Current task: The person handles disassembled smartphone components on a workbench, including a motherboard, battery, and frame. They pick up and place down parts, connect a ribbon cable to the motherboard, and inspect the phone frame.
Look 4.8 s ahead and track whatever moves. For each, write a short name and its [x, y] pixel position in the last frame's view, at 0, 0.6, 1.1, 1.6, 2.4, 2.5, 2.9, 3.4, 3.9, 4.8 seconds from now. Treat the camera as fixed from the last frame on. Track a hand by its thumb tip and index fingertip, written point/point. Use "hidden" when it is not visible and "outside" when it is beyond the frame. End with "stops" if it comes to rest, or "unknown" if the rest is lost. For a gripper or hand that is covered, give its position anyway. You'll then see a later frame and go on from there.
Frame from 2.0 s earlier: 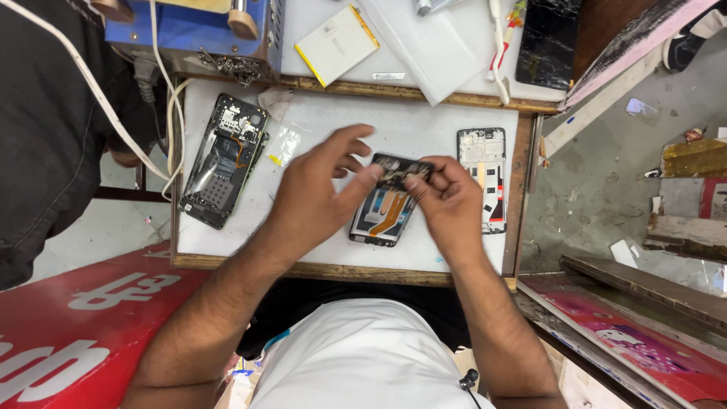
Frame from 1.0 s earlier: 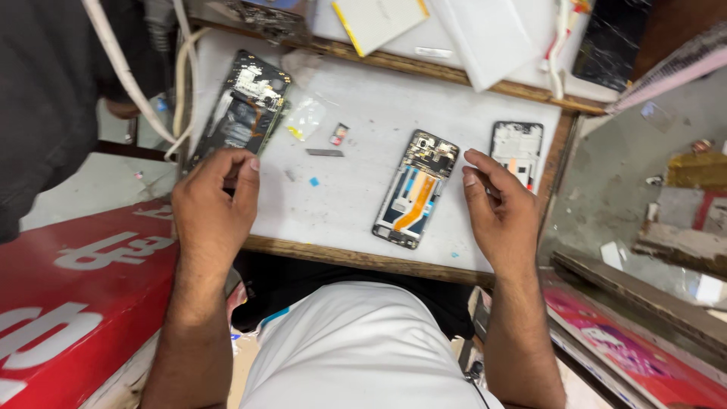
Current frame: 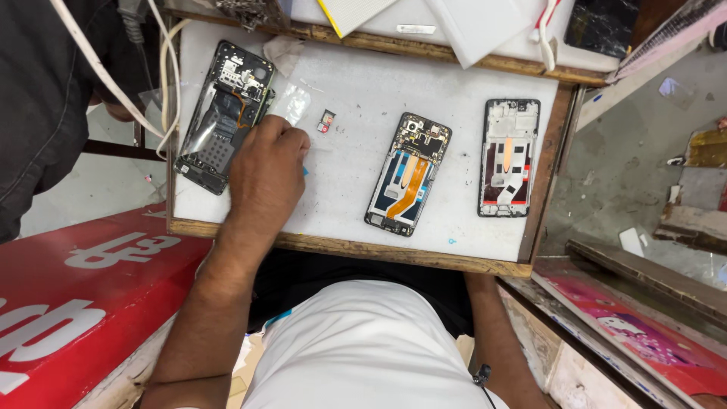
green-edged black phone frame: [224, 116] [224, 116] [224, 116] [224, 116] [224, 116] [224, 116] [224, 116] [224, 116] [224, 116] [243, 119]
left hand: [303, 150]/[303, 146] [327, 149]/[323, 136] [327, 140]/[328, 126] [371, 231]/[373, 205] [392, 246]/[389, 224] [393, 245]/[390, 225] [390, 241]/[388, 228] [390, 241]/[386, 229] [372, 227]/[367, 205] [209, 183]/[207, 176]
right hand: [484, 218]/[479, 216] [478, 214]/[474, 211] [474, 212]/[470, 208] [489, 220]/[488, 213] [434, 209]/[435, 187] [431, 201]/[431, 183] [428, 212]/[430, 186] [438, 216]/[430, 192] [429, 216]/[427, 184] [416, 228]/[414, 220]

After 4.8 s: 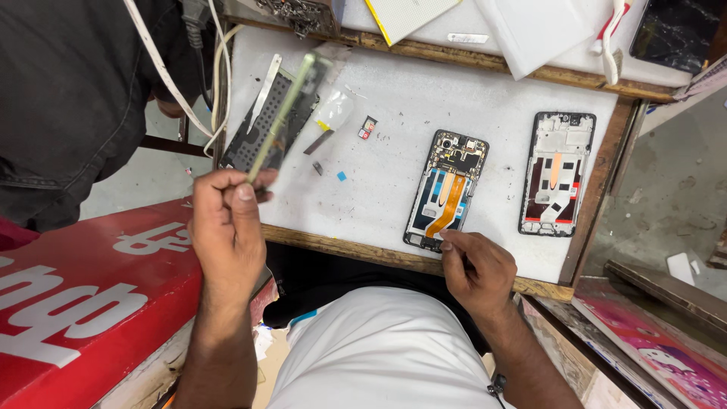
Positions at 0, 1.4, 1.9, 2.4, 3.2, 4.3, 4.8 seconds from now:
green-edged black phone frame: [282, 123] [417, 159] [433, 160] [431, 164] [435, 163] [420, 163] [421, 166]
left hand: [246, 185]/[245, 177] [361, 209]/[383, 195] [371, 216]/[375, 188] [369, 216]/[372, 187] [362, 210]/[374, 185] [353, 213]/[359, 188] [349, 202]/[356, 197]
right hand: [449, 239]/[448, 231] [427, 225]/[424, 195] [420, 228]/[424, 200] [416, 229]/[418, 201] [420, 228]/[423, 201] [408, 227]/[408, 198] [404, 226]/[405, 196]

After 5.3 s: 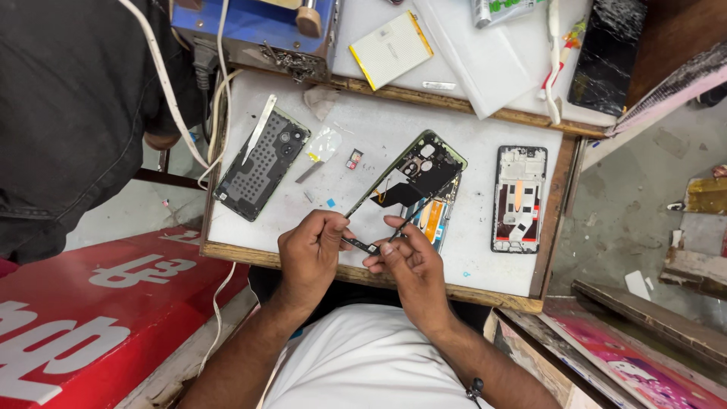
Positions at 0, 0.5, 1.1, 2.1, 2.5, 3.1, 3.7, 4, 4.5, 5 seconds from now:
green-edged black phone frame: [402, 192] [404, 186] [395, 186] [395, 184] [394, 181] [377, 181] [356, 196] [349, 196] [338, 181] [332, 179]
left hand: [343, 217]/[346, 220] [344, 234]/[352, 211] [340, 223]/[348, 221] [345, 221]/[353, 214] [345, 215]/[354, 214] [380, 240]/[342, 169] [300, 223]/[351, 185] [294, 224]/[347, 187] [298, 229]/[339, 174] [317, 233]/[331, 173]
right hand: [387, 245]/[385, 221] [399, 241]/[396, 221] [391, 244]/[389, 221] [391, 243]/[387, 220] [396, 239]/[393, 217] [373, 255]/[374, 219] [413, 209]/[397, 167] [411, 214]/[396, 186] [386, 249]/[385, 245] [380, 246]/[383, 232]

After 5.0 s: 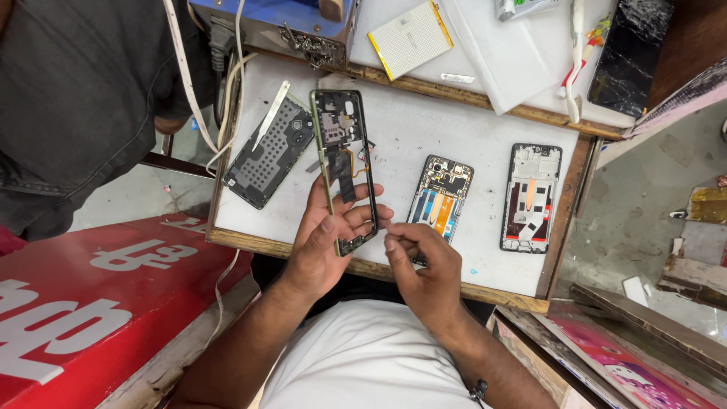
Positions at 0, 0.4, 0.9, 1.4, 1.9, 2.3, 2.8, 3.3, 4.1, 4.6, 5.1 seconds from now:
green-edged black phone frame: [345, 170] [353, 183] [378, 177] [389, 187] [391, 188] [393, 190] [388, 187] [374, 184] [381, 184] [375, 184] [381, 189]
left hand: [330, 224]/[343, 164] [344, 252]/[342, 168] [385, 239]/[328, 173] [381, 233]/[345, 194] [381, 234]/[347, 199] [381, 236]/[348, 202] [377, 233]/[342, 198] [366, 228]/[328, 196] [370, 228]/[334, 193] [367, 230]/[330, 192] [369, 234]/[335, 196]
right hand: [390, 241]/[393, 227] [384, 240]/[374, 242] [405, 223]/[397, 207] [415, 210]/[454, 151] [418, 205]/[449, 155] [426, 200]/[449, 155] [425, 194]/[445, 150] [415, 184]/[428, 143] [432, 176]/[435, 144] [442, 178]/[432, 150] [445, 180]/[432, 156]

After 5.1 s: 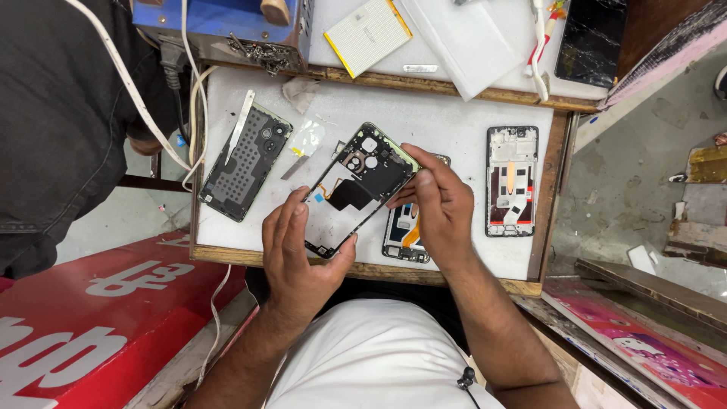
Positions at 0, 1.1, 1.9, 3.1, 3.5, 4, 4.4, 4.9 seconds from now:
green-edged black phone frame: [356, 191] [358, 195] [358, 198] [287, 215] [265, 212] [286, 223] [288, 225] [292, 222]
left hand: [351, 237]/[304, 205] [351, 243]/[309, 215] [350, 244]/[308, 215] [345, 264]/[334, 218] [327, 224]/[334, 215] [344, 237]/[349, 231] [346, 238]/[351, 232] [352, 238]/[354, 232]
right hand: [421, 174]/[405, 151] [418, 176]/[403, 176] [433, 167]/[406, 185] [369, 203]/[362, 203] [364, 222]/[369, 225] [362, 214]/[360, 216] [365, 221]/[367, 222] [372, 212]/[366, 218]

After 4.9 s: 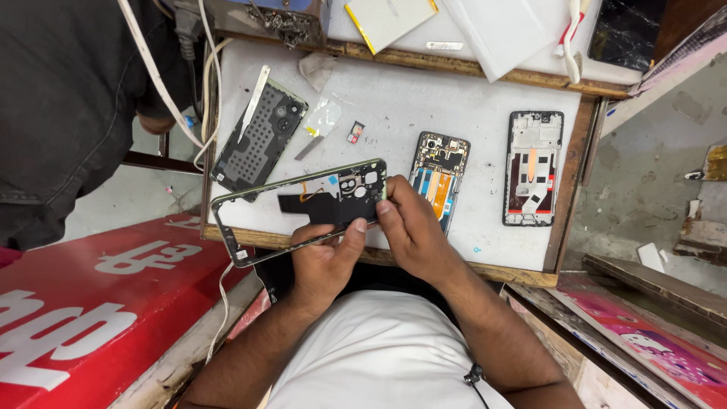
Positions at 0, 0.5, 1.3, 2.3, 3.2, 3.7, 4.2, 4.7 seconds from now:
left hand: [361, 228]/[363, 222] [363, 232]/[365, 224] [356, 230]/[356, 219] [353, 222]/[351, 209] [361, 216]/[359, 204] [363, 216]/[363, 202] [359, 224]/[360, 213] [348, 232]/[354, 226]
right hand: [384, 202]/[377, 208] [383, 201]/[380, 210] [379, 223]/[375, 206] [371, 211]/[366, 201] [392, 168]/[370, 160] [394, 182]/[374, 171] [392, 182]/[369, 172] [385, 202]/[370, 176]

